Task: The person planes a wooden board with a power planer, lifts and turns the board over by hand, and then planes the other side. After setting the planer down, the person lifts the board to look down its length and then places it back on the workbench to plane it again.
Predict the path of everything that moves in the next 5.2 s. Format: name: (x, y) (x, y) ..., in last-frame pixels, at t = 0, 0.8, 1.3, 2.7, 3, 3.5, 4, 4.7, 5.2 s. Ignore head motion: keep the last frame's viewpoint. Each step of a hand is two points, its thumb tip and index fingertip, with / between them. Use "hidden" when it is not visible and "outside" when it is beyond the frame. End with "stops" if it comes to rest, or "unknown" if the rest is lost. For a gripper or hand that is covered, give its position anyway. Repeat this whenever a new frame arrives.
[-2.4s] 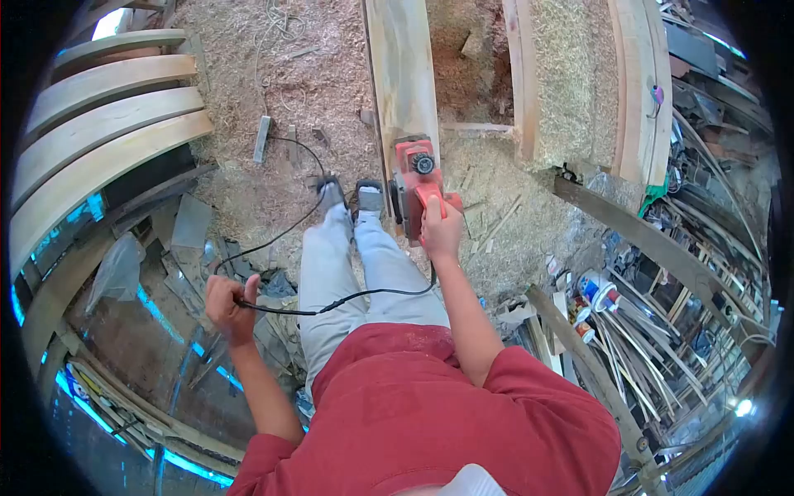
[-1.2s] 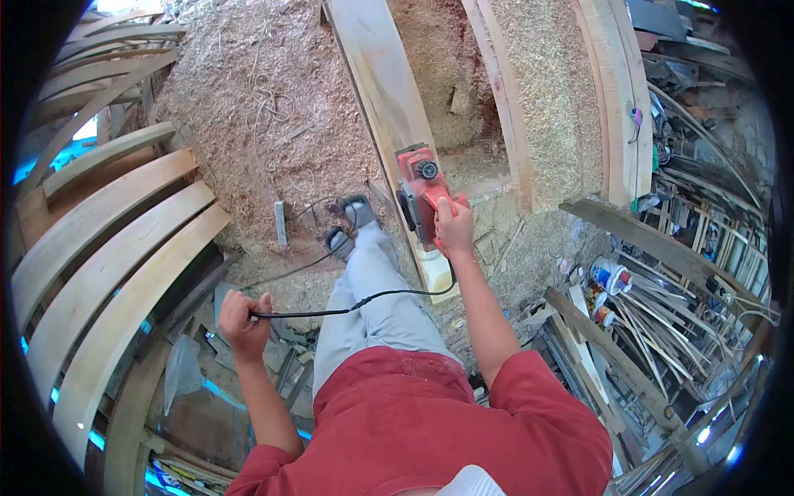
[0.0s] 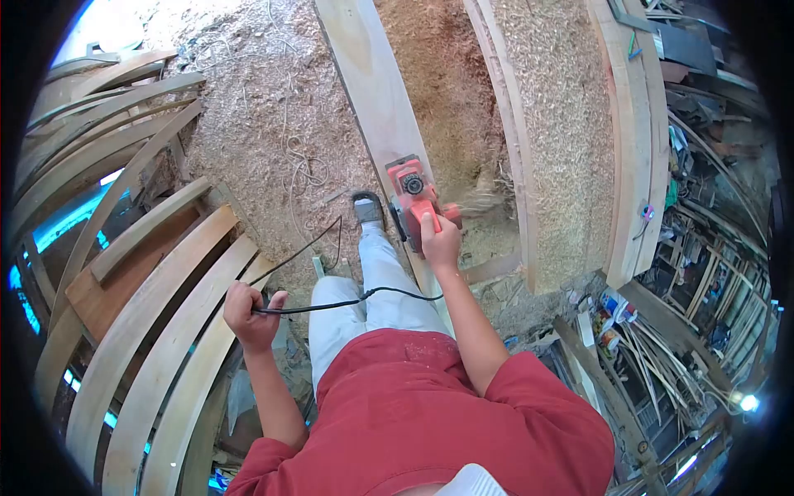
red electric hand planer: (413, 202) (387, 120) (364, 55) outside outside outside outside hidden hidden
black power cord: (354, 301) (303, 180) (268, 61) outside outside hidden hidden hidden hidden
left hand: (289, 290)/(255, 307) (234, 174)/(210, 190) (216, 63)/(194, 71) outside unknown
right hand: (426, 213)/(425, 222) (401, 127)/(402, 143) (378, 61)/(376, 83) outside outside outside outside unknown

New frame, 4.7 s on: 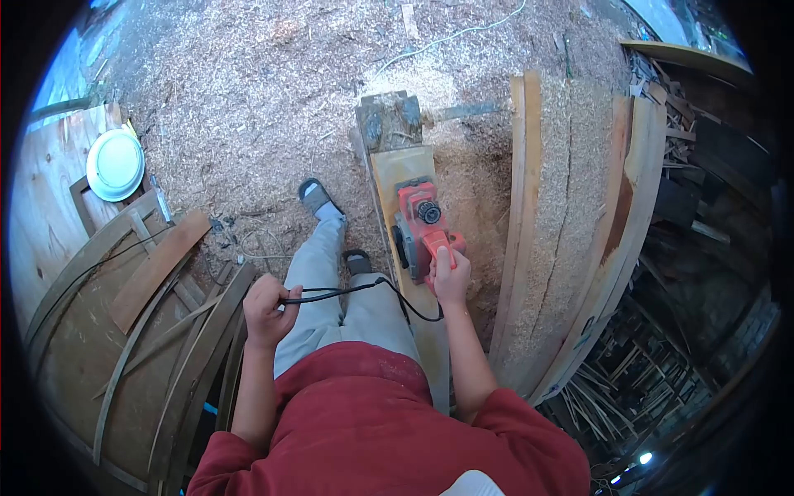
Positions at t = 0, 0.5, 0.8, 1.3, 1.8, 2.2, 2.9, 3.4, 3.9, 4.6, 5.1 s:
red electric hand planer: (423, 227) (417, 192) (411, 169) (442, 47) (438, 227) (418, 299) (460, 423) (449, 451) (447, 461) (459, 461) (464, 462)
black power cord: (356, 288) (333, 254) (333, 235) (323, 160) (334, 307) (342, 360) (389, 450) (370, 469) (384, 483) (417, 482) (425, 473)
left hand: (300, 286)/(284, 301) (273, 267)/(255, 279) (262, 260)/(245, 272) (259, 273)/(241, 288) (254, 338)/(245, 339) (274, 382)/(264, 388) (346, 467)/(338, 466) (346, 482)/(339, 479) (360, 492)/(356, 491) (392, 489)/(387, 488) (398, 478)/(394, 478)
right hand: (441, 247)/(432, 262) (440, 203)/(429, 224) (440, 174)/(428, 197) (492, 54)/(463, 62) (472, 227)/(454, 242) (446, 299)/(432, 310) (482, 422)/(470, 423) (473, 454)/(462, 453) (464, 464)/(456, 465) (472, 461)/(469, 462) (475, 463)/(470, 463)

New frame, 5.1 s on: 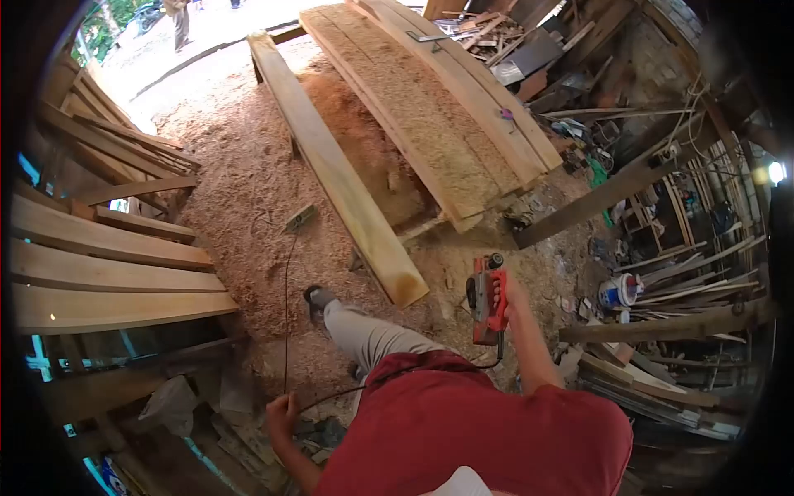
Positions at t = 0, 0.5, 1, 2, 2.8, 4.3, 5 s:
red electric hand planer: (489, 299) (489, 232) (472, 183) stops
long wooden board: (329, 161) (329, 161) (329, 161) (336, 163) (342, 156) (372, 174) (341, 148)
black power cord: (385, 379) (437, 341) (431, 289) (337, 307) stops
left hand: (293, 393)/(292, 407) (394, 368)/(391, 377) (410, 324)/(410, 328) (393, 286)/(392, 299) (424, 328)/(427, 329) (457, 339)/(467, 333) (413, 319)/(429, 315)
right hand: (507, 265)/(499, 282) (502, 206)/(499, 218) (481, 160)/(478, 169) (392, 260)/(399, 254) (433, 293)/(435, 294) (435, 276)/(449, 261) (390, 242)/(409, 230)

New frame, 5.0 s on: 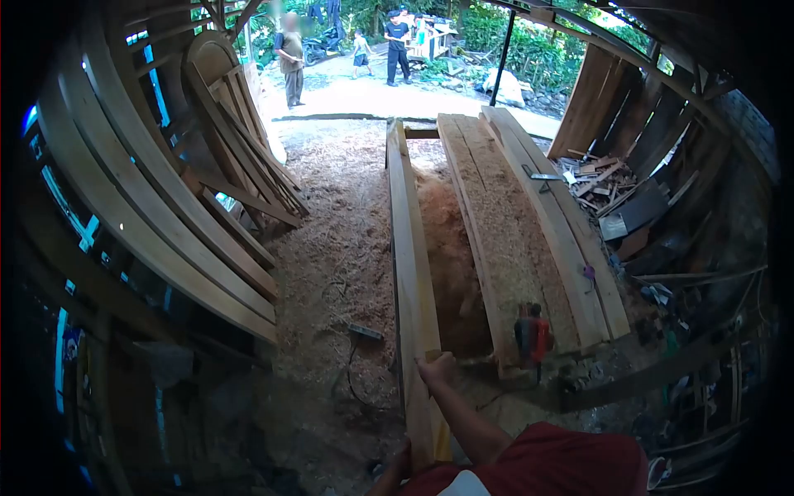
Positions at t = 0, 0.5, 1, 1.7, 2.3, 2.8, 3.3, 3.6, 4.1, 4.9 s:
long wooden board: (413, 260) (420, 224) (419, 232) (423, 267) (415, 228) (420, 235) (438, 233) (444, 223) (444, 236) (438, 183)
right hand: (417, 359)/(441, 356) (426, 293)/(449, 292) (425, 276)/(440, 268) (431, 338)/(450, 332) (419, 284)/(438, 281) (448, 339)/(448, 329) (468, 328)/(468, 304) (503, 285)/(482, 258) (522, 312)/(495, 275) (521, 198)/(483, 190)

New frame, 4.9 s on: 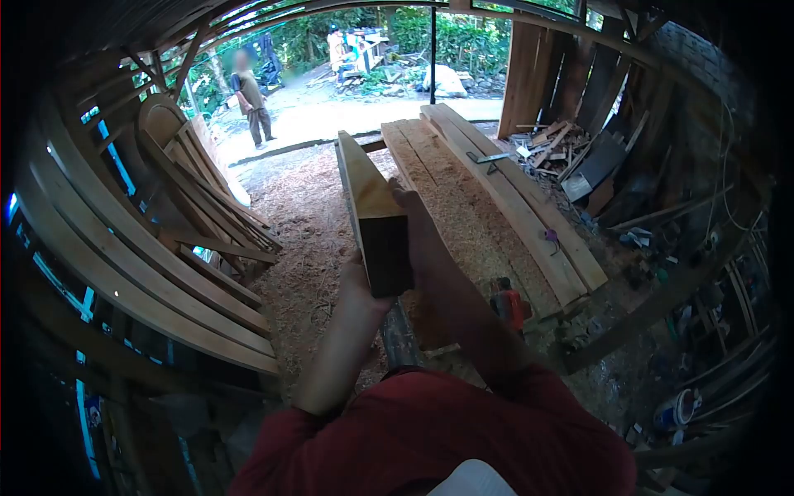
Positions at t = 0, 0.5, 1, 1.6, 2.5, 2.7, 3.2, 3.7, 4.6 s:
long wooden board: (368, 192) (359, 182) (353, 169) (358, 182) (377, 243) (378, 256) (379, 284) (372, 276) (392, 254)
left hand: (367, 244)/(385, 229) (360, 223)/(375, 216) (352, 217)/(370, 207) (353, 222)/(376, 218) (405, 336)/(408, 317) (392, 344)/(405, 343) (396, 377)/(394, 365) (386, 377)/(391, 368) (261, 368)/(275, 375)
right hand: (396, 189)/(375, 191) (389, 172)/(368, 178) (384, 159)/(367, 166) (391, 179)/(369, 182) (422, 322)/(413, 320) (423, 342)/(410, 335) (417, 366)/(412, 353) (399, 376)/(411, 363) (383, 334)/(399, 313)

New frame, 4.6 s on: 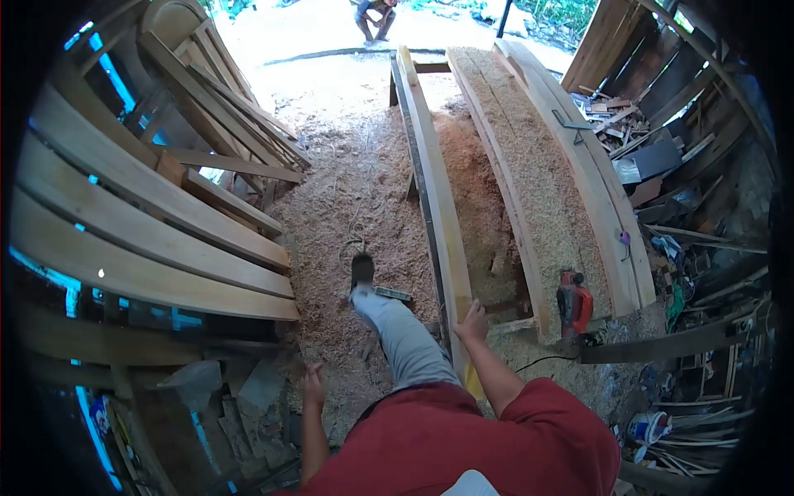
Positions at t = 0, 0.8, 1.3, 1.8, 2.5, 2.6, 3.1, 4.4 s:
left hand: (307, 362)/(319, 363) (313, 130)/(318, 141) (321, 88)/(324, 98) (324, 73)/(324, 82) (329, 80)/(326, 86) (323, 90)/(320, 96) (302, 144)/(301, 152) (245, 265)/(247, 268)
right hand: (456, 321)/(479, 299) (421, 126)/(434, 110) (408, 82)/(423, 71) (404, 66)/(418, 57) (407, 76)/(405, 71) (408, 80)/(406, 75) (415, 128)/(417, 117) (416, 355)/(429, 345)

